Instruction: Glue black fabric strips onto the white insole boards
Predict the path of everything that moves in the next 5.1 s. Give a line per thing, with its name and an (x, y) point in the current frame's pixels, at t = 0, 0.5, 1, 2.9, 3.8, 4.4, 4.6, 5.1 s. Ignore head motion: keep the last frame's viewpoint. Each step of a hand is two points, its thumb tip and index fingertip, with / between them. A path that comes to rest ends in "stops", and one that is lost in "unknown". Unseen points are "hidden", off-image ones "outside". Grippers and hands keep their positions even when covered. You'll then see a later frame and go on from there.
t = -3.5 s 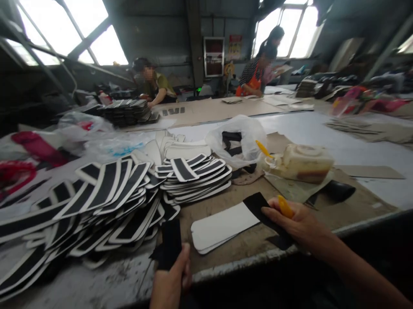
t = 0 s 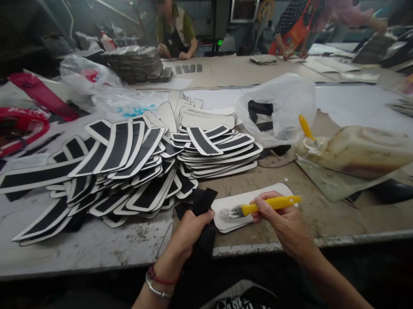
yellow-handled glue brush: (261, 206) (258, 207) (310, 200) hidden (318, 253) (244, 202) (245, 196) (247, 194)
bunch of black fabric strips: (202, 219) (201, 219) (201, 213) hidden (203, 208) (194, 212) stops
single black fabric strip: hidden hidden hidden hidden (288, 256) (248, 224) (250, 216) (252, 211)
right hand: (256, 199)/(257, 203) (252, 201)/(255, 204) (300, 195)/(299, 197) unknown

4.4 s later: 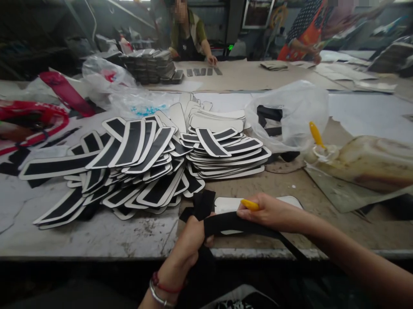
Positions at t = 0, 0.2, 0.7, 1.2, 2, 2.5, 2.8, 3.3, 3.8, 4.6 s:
yellow-handled glue brush: (252, 205) (252, 199) (254, 198) (254, 198) (253, 198) (251, 198) (276, 201) (302, 203) (296, 206) (293, 204)
bunch of black fabric strips: (201, 210) (202, 211) (202, 210) (203, 203) (208, 199) (208, 199) (208, 201) (203, 204) (204, 201) (205, 199)
single black fabric strip: (255, 227) (257, 219) (259, 215) (262, 214) (262, 215) (261, 214) (256, 213) (254, 213) (251, 213) (251, 212)
left hand: (219, 218)/(214, 227) (218, 215)/(209, 227) (218, 213)/(213, 223) (219, 209)/(216, 213) (220, 204)/(214, 219) (223, 204)/(215, 219) (221, 203)/(213, 215) (223, 208)/(209, 213) stops
right hand: (240, 215)/(252, 224) (242, 205)/(257, 210) (247, 206)/(261, 210) (248, 206)/(259, 210) (249, 206)/(258, 212) (248, 205)/(255, 214) (270, 213)/(279, 217) (293, 207)/(295, 214) (289, 209)/(289, 212) (287, 207)/(288, 211)

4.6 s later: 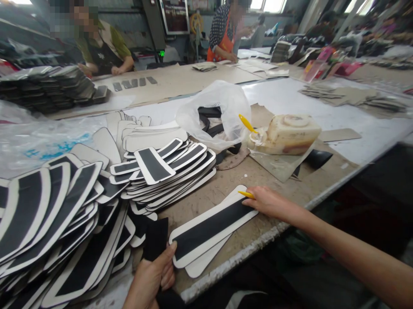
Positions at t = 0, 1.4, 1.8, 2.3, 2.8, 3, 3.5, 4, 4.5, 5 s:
yellow-handled glue brush: (248, 195) (269, 204) (280, 211) (293, 214) (287, 216) (286, 215) (282, 216) (272, 210) (269, 204) (269, 201)
bunch of black fabric strips: (156, 241) hidden (146, 271) (139, 275) (146, 280) (147, 281) (144, 274) (150, 267) (144, 264) (151, 259)
single black fabric strip: (213, 226) (217, 232) (220, 243) (222, 246) (227, 248) (227, 248) (222, 247) (217, 243) (215, 239) (215, 234)
white insole board: (213, 227) (218, 233) (222, 245) (223, 248) (229, 249) (228, 248) (223, 248) (218, 245) (216, 241) (216, 236)
right hand: (244, 201)/(247, 202) (251, 207)/(261, 214) (257, 209)/(267, 214) (270, 211)/(267, 214) (265, 216)/(278, 224) (265, 216)/(279, 223) (263, 214)/(272, 222) (251, 210)/(262, 219) (250, 205)/(261, 214) (250, 200)/(257, 209)

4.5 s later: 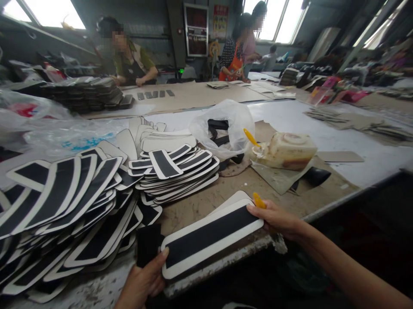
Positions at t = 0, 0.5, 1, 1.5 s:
right hand: (246, 206)/(255, 218) (246, 203)/(253, 213) (244, 218)/(245, 211) (252, 214)/(248, 214)

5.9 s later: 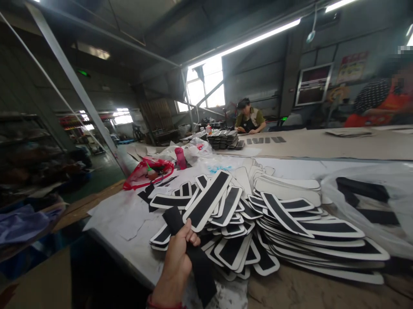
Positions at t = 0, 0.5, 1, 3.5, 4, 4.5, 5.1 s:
bunch of black fabric strips: (189, 251) (233, 279) outside hidden hidden outside outside
single black fabric strip: (207, 199) (220, 204) stops
white insole board: (208, 200) (220, 205) stops

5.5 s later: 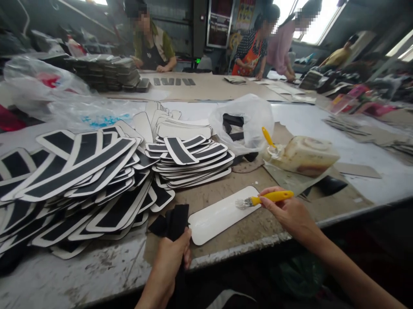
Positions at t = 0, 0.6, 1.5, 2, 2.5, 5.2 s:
yellow-handled glue brush: (265, 199) (279, 194) (243, 224) (263, 209) (313, 204) (277, 272)
bunch of black fabric strips: (174, 227) (173, 226) (172, 227) (172, 227) (172, 225) (224, 271)
left hand: (193, 226)/(189, 239) (194, 226)/(190, 242) (192, 228)/(188, 242) (192, 226)/(188, 248) (193, 226)/(185, 242) (250, 290)/outside
right hand: (262, 198)/(261, 198) (274, 195)/(272, 193) (241, 223)/(238, 219) (258, 209)/(255, 207) (305, 201)/(300, 199) (247, 279)/(249, 288)

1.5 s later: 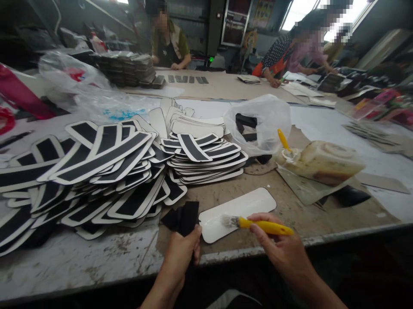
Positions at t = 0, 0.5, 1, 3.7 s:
yellow-handled glue brush: (257, 226) (277, 213) (335, 213) (302, 279)
bunch of black fabric strips: (184, 221) (184, 221) (185, 220) (244, 271)
left hand: (203, 224)/(198, 238) (203, 223)/(199, 243) (205, 222)/(196, 237) (273, 293)/outside
right hand: (255, 225)/(251, 220) (273, 213)/(268, 210) (326, 210)/(320, 206) (274, 282)/(268, 291)

